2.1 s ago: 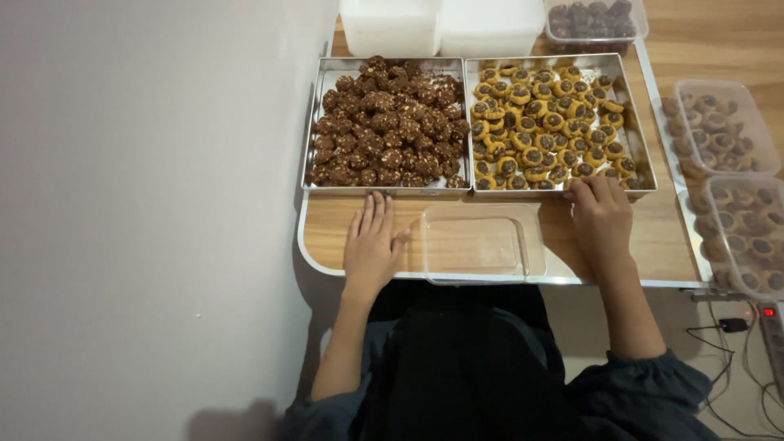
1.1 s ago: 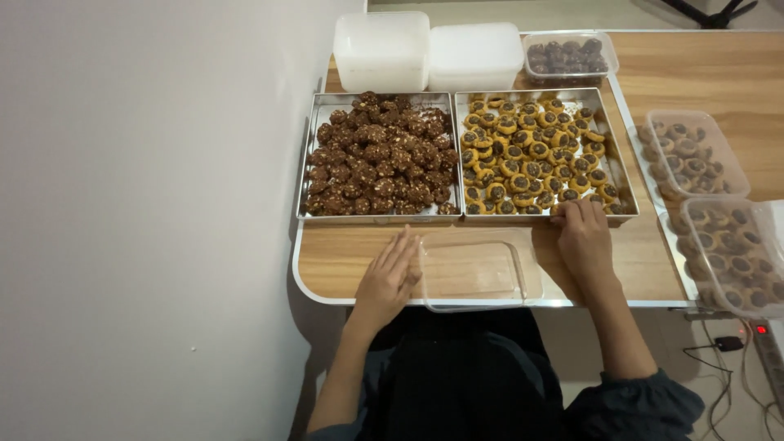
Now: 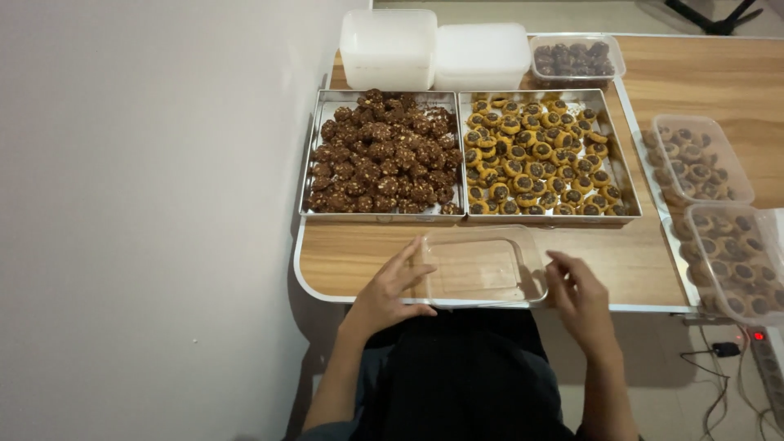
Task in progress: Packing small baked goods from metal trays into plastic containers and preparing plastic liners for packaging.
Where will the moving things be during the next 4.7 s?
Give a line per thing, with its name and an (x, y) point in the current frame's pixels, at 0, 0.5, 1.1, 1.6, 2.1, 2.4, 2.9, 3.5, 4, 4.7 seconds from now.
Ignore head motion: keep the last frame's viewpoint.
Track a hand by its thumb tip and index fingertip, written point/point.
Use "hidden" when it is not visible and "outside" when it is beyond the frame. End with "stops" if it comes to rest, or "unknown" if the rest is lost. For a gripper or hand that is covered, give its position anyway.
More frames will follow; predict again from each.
clear plastic container: (483, 266) (473, 266) (473, 266) (473, 266) (473, 266) (473, 266) (473, 266) (473, 266) (467, 265) (453, 268)
clear plastic lid: (483, 47) (483, 47) (485, 44) (483, 43) (485, 41) (498, 22) (551, 176) (543, 290) (613, 277) (604, 263)
left hand: (440, 321)/(437, 271) (411, 282)/(405, 246) (447, 78)/(451, 80) (449, 70)/(451, 72) (445, 63)/(451, 63) (450, 45)/(459, 43) (472, 151)/(482, 151) (446, 265)/(447, 250) (417, 307)/(419, 270) (409, 300)/(400, 291)
right hand: (551, 270)/(548, 255) (554, 245)/(551, 235) (522, 68)/(516, 69) (508, 71)/(506, 65) (515, 64)/(511, 64) (534, 47)/(528, 46) (598, 192)/(595, 183) (613, 302)/(601, 292) (683, 307)/(690, 301) (751, 310)/(751, 308)

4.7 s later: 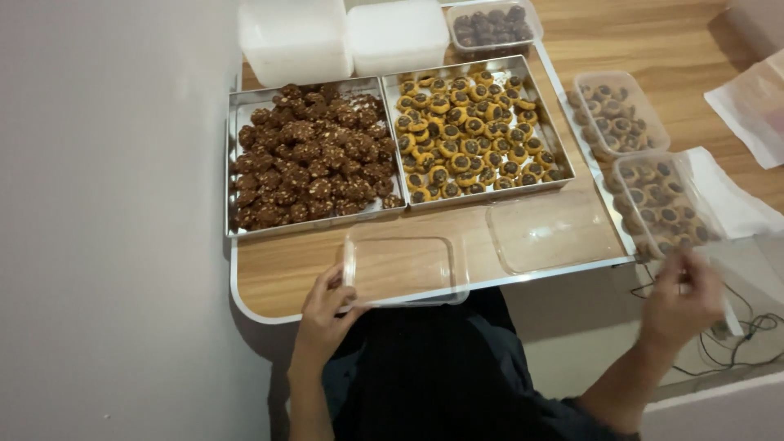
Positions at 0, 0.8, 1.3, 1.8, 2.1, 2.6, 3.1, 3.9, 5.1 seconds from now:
clear plastic container: (405, 262) (414, 266) (406, 255) (406, 255) (411, 244) (382, 257) (380, 265) (372, 261) (401, 265)
white tissue: (731, 196) (569, 211) (466, 221) (391, 256) (385, 261) (391, 276) (377, 293) (374, 293) (416, 304)
left hand: (365, 304)/(355, 297) (359, 267)/(354, 280) (371, 290)/(340, 259) (371, 313)/(347, 277) (377, 318)/(352, 280) (346, 322)/(313, 295) (345, 332)/(314, 317) (342, 330)/(311, 323) (422, 340)/(379, 314)

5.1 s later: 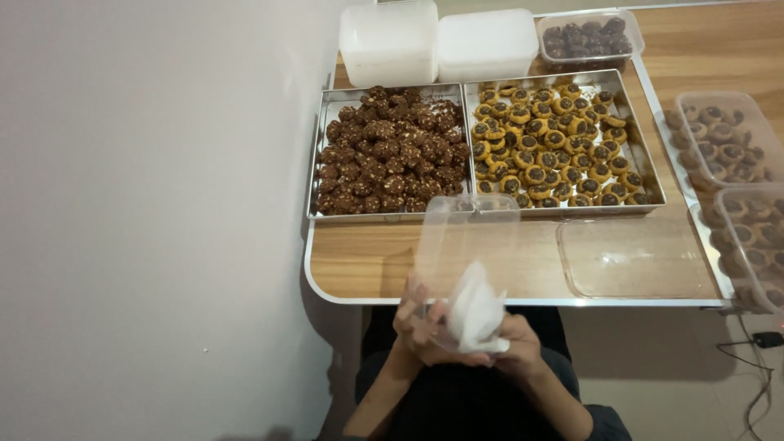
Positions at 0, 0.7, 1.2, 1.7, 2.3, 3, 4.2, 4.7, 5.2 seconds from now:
clear plastic container: (466, 269) (463, 265) (465, 256) (443, 267) (429, 256) (464, 270) (446, 261) (455, 260) (459, 274)
white tissue: (475, 311) (560, 262) (437, 268) (479, 228) (415, 293) (508, 241) (445, 264) (439, 311) (473, 295)
left hand: (478, 347)/(440, 313) (419, 290)/(385, 259) (424, 322)/(400, 295) (403, 327)/(380, 308) (401, 312)/(363, 297) (417, 326)/(393, 295) (406, 323)/(394, 313) (455, 352)/(436, 304) (415, 313)/(405, 303)
right hand: (491, 349)/(486, 346) (544, 324)/(563, 283) (430, 309)/(424, 289) (484, 277)/(466, 242) (424, 330)/(404, 313) (498, 285)/(496, 254) (442, 309)/(425, 287) (451, 322)/(445, 317) (493, 302)/(466, 270)

